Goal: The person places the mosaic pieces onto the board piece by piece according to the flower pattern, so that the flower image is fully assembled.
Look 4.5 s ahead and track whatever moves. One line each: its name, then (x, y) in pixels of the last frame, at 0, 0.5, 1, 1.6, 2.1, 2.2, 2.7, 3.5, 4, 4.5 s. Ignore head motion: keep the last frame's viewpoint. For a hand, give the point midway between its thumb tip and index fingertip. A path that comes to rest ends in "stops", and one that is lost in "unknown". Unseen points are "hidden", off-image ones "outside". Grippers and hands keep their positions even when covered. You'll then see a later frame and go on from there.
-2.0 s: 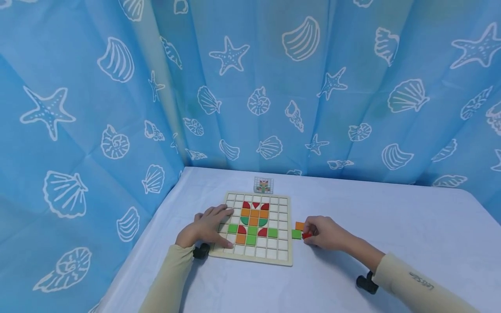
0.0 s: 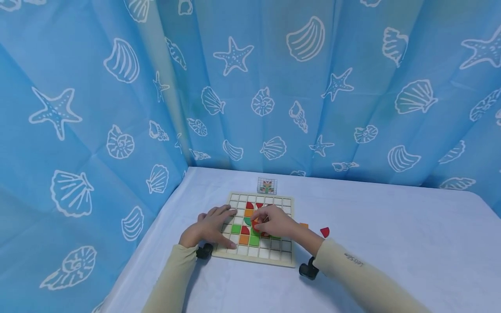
red quarter-circle mosaic tile: (256, 223) (239, 230) (234, 234) (234, 239) stops
right hand: (255, 221) (242, 227) (236, 228) (236, 233) (234, 233) (234, 231) (245, 221) (289, 211) (307, 215) (307, 220)

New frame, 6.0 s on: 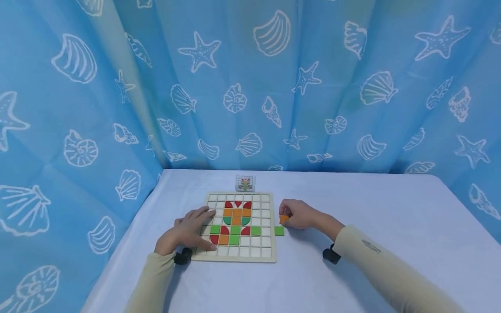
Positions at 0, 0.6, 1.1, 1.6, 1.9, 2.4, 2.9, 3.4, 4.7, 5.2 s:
orange square mosaic tile: (284, 219) (265, 218) (250, 228) (246, 237) stops
right hand: (285, 217) (267, 215) (254, 225) (249, 234) (247, 237) (248, 238) (251, 228) (277, 222) (301, 222) (302, 223)

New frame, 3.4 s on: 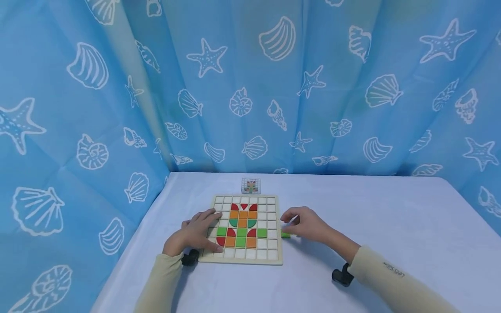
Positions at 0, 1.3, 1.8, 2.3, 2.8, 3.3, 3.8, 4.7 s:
red quarter-circle mosaic tile: hidden (309, 225) (310, 223) (301, 220) (279, 227) (264, 238) (261, 242) (260, 242)
right hand: (283, 224) (307, 225) (307, 225) (300, 220) (281, 224) (267, 233) (264, 238) (263, 239)

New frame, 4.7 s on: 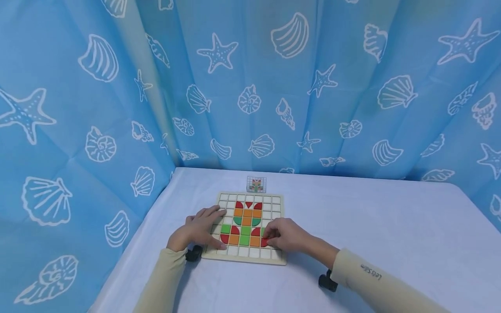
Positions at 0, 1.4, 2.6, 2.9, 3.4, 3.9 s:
green square mosaic tile: (290, 234) (290, 234) (294, 227) (293, 225) (267, 224) (243, 244)
right hand: (268, 238) (292, 227) (294, 226) (294, 221) (268, 220) (247, 240)

